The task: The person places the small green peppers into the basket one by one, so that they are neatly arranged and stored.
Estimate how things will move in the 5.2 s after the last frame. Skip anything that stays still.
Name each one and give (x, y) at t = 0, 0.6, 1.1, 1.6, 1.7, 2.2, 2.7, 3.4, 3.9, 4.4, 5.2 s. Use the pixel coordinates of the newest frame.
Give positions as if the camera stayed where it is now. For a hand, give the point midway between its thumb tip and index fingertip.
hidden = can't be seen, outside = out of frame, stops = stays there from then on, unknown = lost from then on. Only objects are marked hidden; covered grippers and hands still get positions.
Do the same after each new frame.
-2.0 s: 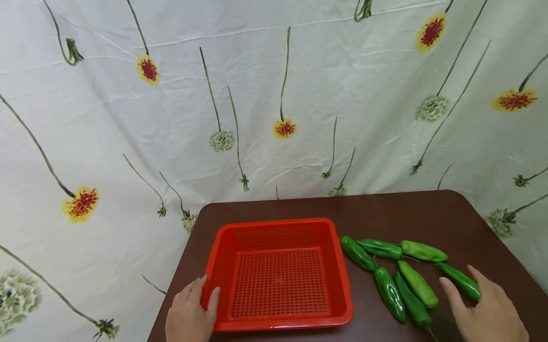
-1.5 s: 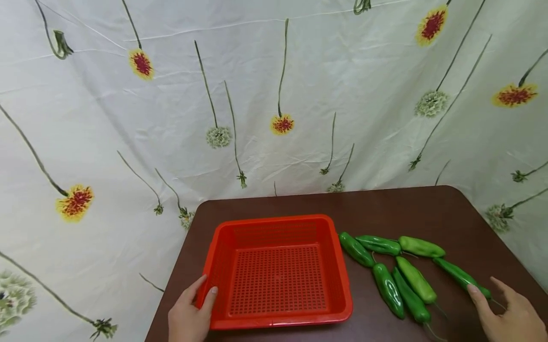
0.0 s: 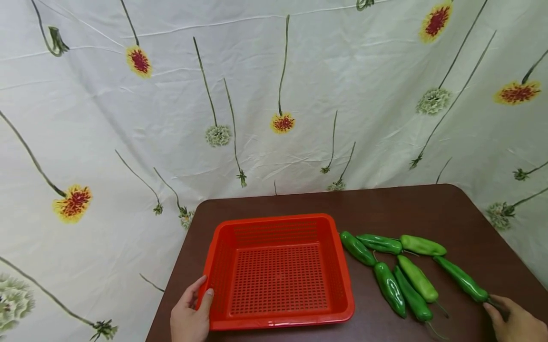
long dark green pepper: (463, 279) (461, 279) (468, 270) (470, 250) (471, 243) (458, 211) (395, 186) (312, 186) (275, 199) (250, 208) (251, 229)
right hand: (480, 302) (481, 298) (480, 289) (481, 270) (481, 264) (468, 234) (406, 205) (326, 198) (291, 206) (265, 212) (263, 229)

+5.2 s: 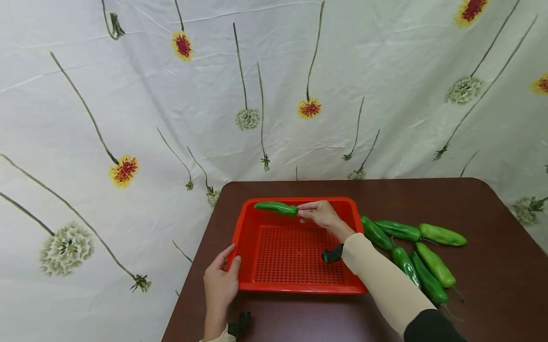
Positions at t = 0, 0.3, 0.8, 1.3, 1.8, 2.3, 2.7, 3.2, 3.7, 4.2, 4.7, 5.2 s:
long dark green pepper: (277, 208) (275, 213) (276, 221) (278, 226) stops
right hand: (287, 210) (284, 215) (285, 220) (285, 224) (285, 223) (285, 224) (284, 224) (283, 214) (294, 194) (312, 176) (359, 178) (398, 189)

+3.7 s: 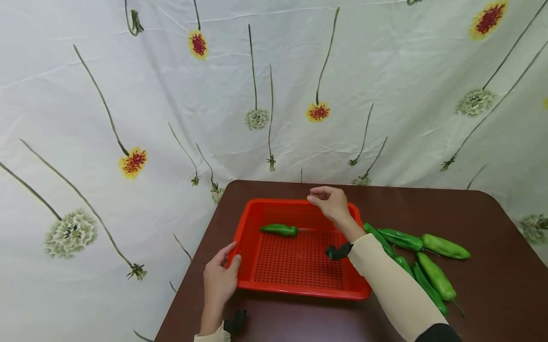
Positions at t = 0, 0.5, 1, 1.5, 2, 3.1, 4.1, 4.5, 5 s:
light green pepper: (445, 247) (445, 247) (445, 247) (445, 247) (445, 247) (452, 242) stops
right hand: (298, 195) (318, 178) (364, 183) (403, 196) (434, 214) (435, 240) (435, 240) (438, 241) (441, 238)

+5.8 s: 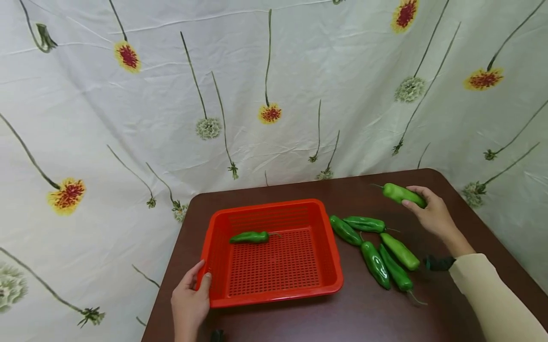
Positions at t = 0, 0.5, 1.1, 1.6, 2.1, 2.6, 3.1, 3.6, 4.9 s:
light green pepper: (403, 196) (381, 189) (350, 184) (317, 183) (279, 190) (260, 203) (249, 222) (249, 232) (249, 247)
right hand: (393, 194) (371, 187) (339, 182) (306, 182) (268, 189) (250, 202) (239, 221) (238, 232) (239, 246)

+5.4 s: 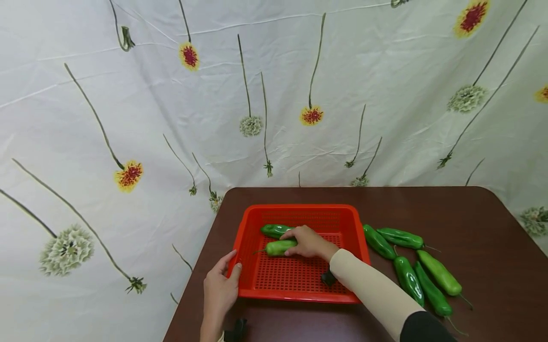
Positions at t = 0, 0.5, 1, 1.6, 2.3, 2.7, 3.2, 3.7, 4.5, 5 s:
right hand: (271, 246) (271, 246) (271, 244) (271, 235) (280, 218) (302, 201) (342, 192) (383, 190) (404, 214) (403, 223)

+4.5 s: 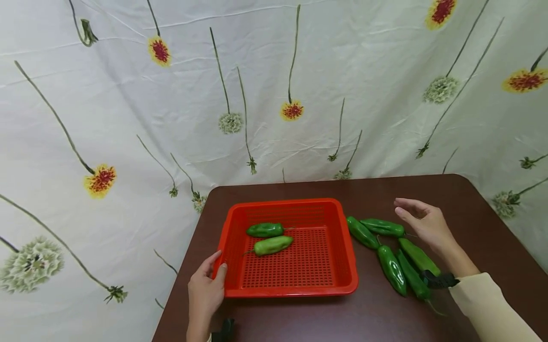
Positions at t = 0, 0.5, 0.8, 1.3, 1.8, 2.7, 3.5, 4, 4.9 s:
glossy ridged green pepper: (384, 227) (384, 227) (384, 227) (384, 227) (383, 227) (384, 227) (382, 222) (383, 212) (371, 206)
right hand: (385, 206) (384, 214) (385, 218) (380, 221) (377, 225) (379, 226) (378, 220) (379, 212) (368, 206)

